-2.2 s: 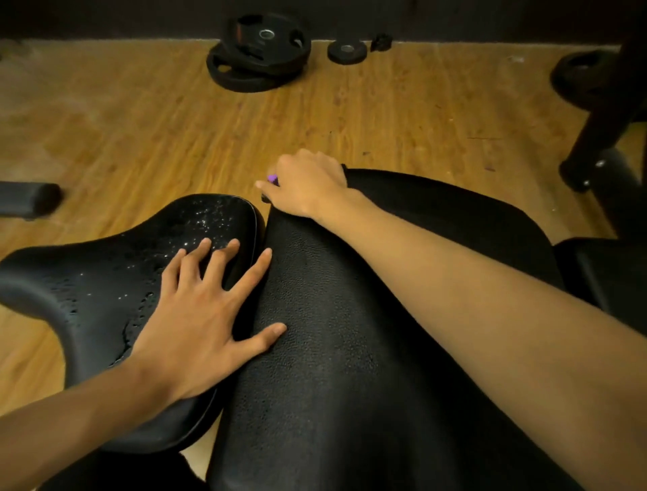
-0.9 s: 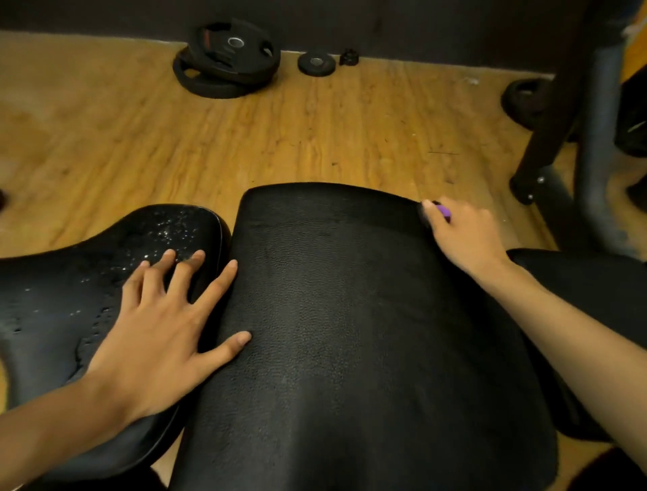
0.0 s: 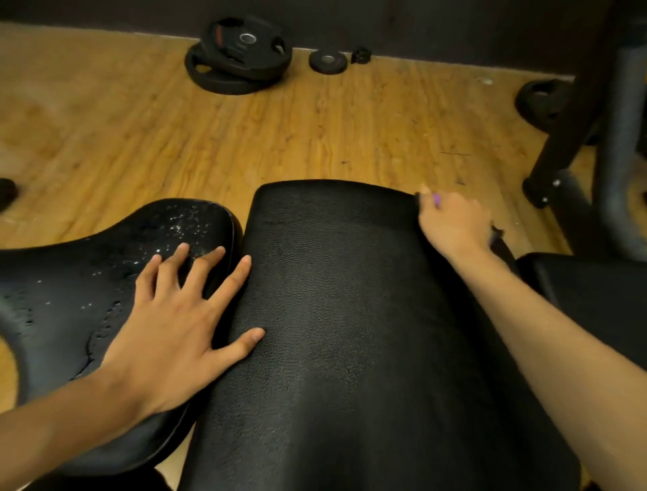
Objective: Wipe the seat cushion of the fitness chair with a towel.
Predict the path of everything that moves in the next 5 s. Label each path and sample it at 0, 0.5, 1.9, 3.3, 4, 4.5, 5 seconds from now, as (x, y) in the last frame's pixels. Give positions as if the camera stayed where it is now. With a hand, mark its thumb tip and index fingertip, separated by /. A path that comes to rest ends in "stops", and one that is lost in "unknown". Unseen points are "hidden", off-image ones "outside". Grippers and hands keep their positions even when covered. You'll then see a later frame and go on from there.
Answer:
dark gray and purple towel: (438, 201) (354, 183) (324, 179) (413, 195) (242, 191) (170, 287) (100, 398)
left hand: (260, 324)/(240, 268) (258, 327)/(243, 266) (262, 321)/(245, 264) (262, 321)/(244, 265) (248, 331)/(240, 274) (94, 362)/(139, 292) (92, 359)/(141, 287)
right hand: (424, 185)/(427, 216) (347, 174)/(352, 195) (247, 170)/(262, 187) (340, 167)/(347, 194) (224, 182)/(239, 189) (124, 277)/(176, 269) (80, 407)/(135, 348)

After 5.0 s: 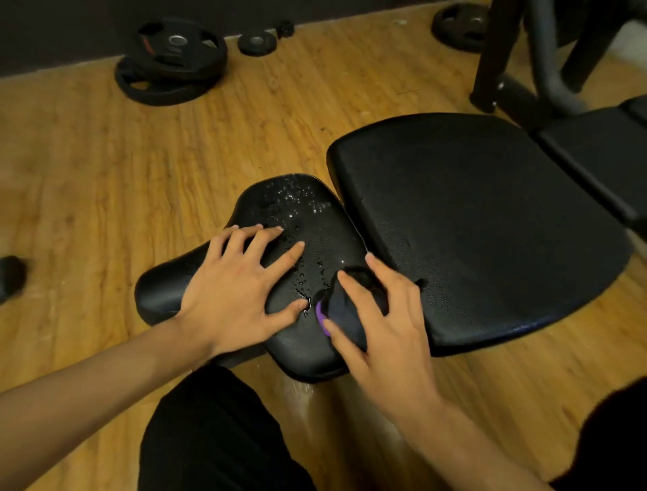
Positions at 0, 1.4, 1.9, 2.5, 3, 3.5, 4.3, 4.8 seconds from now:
dark gray and purple towel: (346, 307) (311, 209) (314, 212) (294, 194) (329, 234) (297, 194) (289, 201) (299, 206)
left hand: (301, 302)/(290, 249) (293, 284)/(284, 255) (293, 283)/(283, 256) (290, 279)/(281, 254) (288, 281)/(275, 258) (326, 292)/(285, 253) (311, 296)/(287, 265) (313, 296)/(286, 265)
right hand: (339, 316)/(346, 269) (305, 223)/(303, 192) (306, 231)/(305, 199) (283, 207)/(279, 181) (323, 259)/(315, 239) (289, 213)/(281, 187) (277, 223)/(263, 199) (292, 224)/(286, 194)

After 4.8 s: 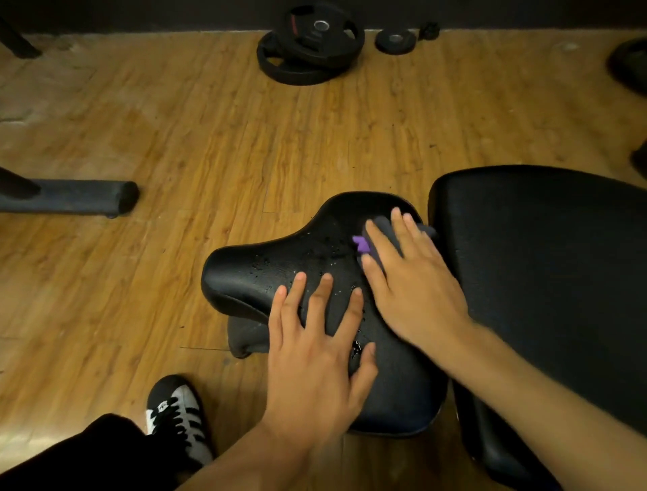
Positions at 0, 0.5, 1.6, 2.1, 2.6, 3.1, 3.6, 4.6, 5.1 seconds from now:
dark gray and purple towel: (384, 235) (391, 265) hidden hidden (349, 249) (346, 248) (381, 235) (340, 236) (323, 247)
right hand: (371, 253)/(375, 216) (380, 283)/(383, 242) unknown

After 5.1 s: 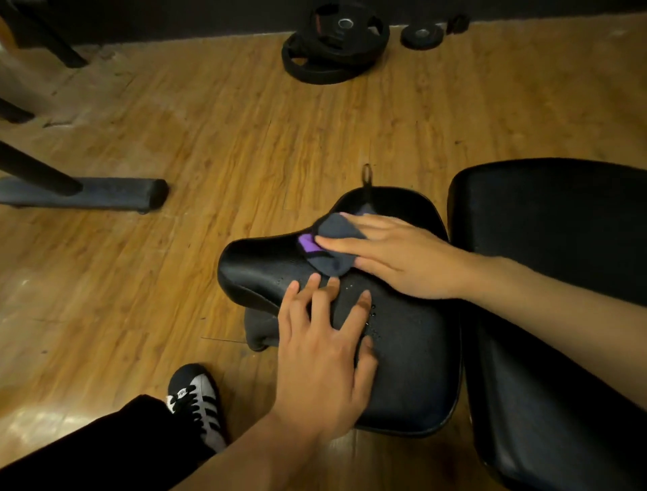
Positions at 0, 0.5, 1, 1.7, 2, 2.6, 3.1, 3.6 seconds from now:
dark gray and purple towel: (336, 241) (387, 237) (388, 192) (400, 199) (406, 189) (386, 184) (375, 181) (386, 181)
left hand: (363, 334)/(359, 292) (363, 335)/(360, 297) (371, 345)/(357, 299) (369, 341)/(376, 280) (366, 347)/(375, 285) (369, 337)/(379, 276) (370, 331)/(380, 271) (372, 327)/(378, 268)
right hand: (349, 257)/(320, 232) (389, 256)/(386, 213) (386, 204)/(385, 167) (397, 212)/(403, 191) (398, 204)/(407, 189) (392, 183)/(395, 188) (378, 174)/(382, 187) (390, 181)/(395, 188)

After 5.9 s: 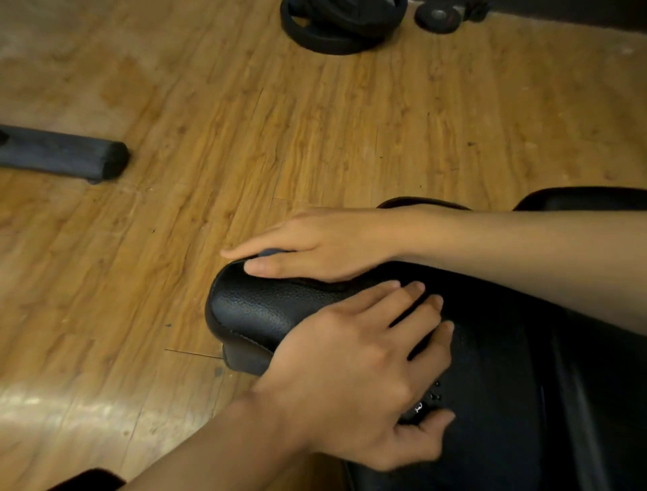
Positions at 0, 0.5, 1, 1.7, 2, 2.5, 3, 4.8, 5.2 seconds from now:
dark gray and purple towel: hidden hidden (399, 222) (395, 192) (408, 197) (439, 218) (472, 241) (368, 242) (477, 273)
left hand: (434, 395)/(427, 318) (426, 392)/(426, 318) (425, 389)/(427, 318) (418, 388)/(424, 320) (418, 385)/(423, 318) (419, 390)/(424, 322) (422, 391)/(422, 320) (426, 398)/(430, 317) (414, 397)/(425, 319)

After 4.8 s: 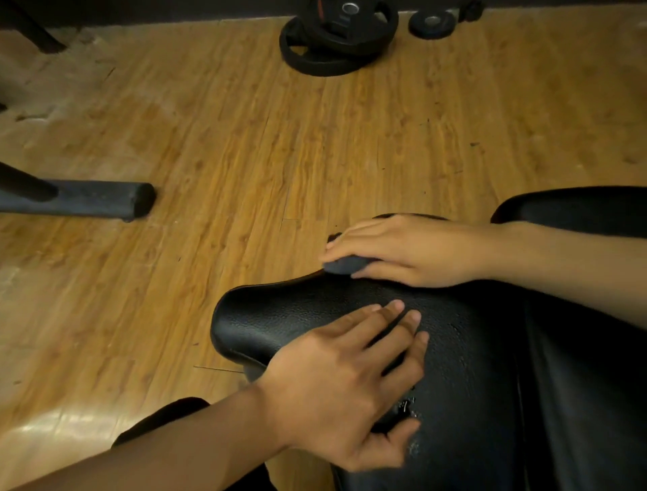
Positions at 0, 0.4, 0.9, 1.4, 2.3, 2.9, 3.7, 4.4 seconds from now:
dark gray and purple towel: (349, 262) (443, 285) (435, 289) (471, 429) (458, 359) (406, 437) (351, 406) (390, 423)
left hand: (404, 402)/(408, 327) (394, 402)/(405, 329) (394, 394)/(400, 328) (376, 398)/(404, 330) (326, 385)/(384, 319) (329, 390)/(369, 297) (309, 420)/(366, 294) (336, 366)/(371, 288)
right hand: (352, 263)/(325, 248) (446, 314)/(420, 267) (434, 297)/(433, 278) (453, 448)/(485, 389) (439, 371)/(469, 323) (382, 459)/(412, 393) (340, 429)/(347, 367) (357, 405)/(450, 378)

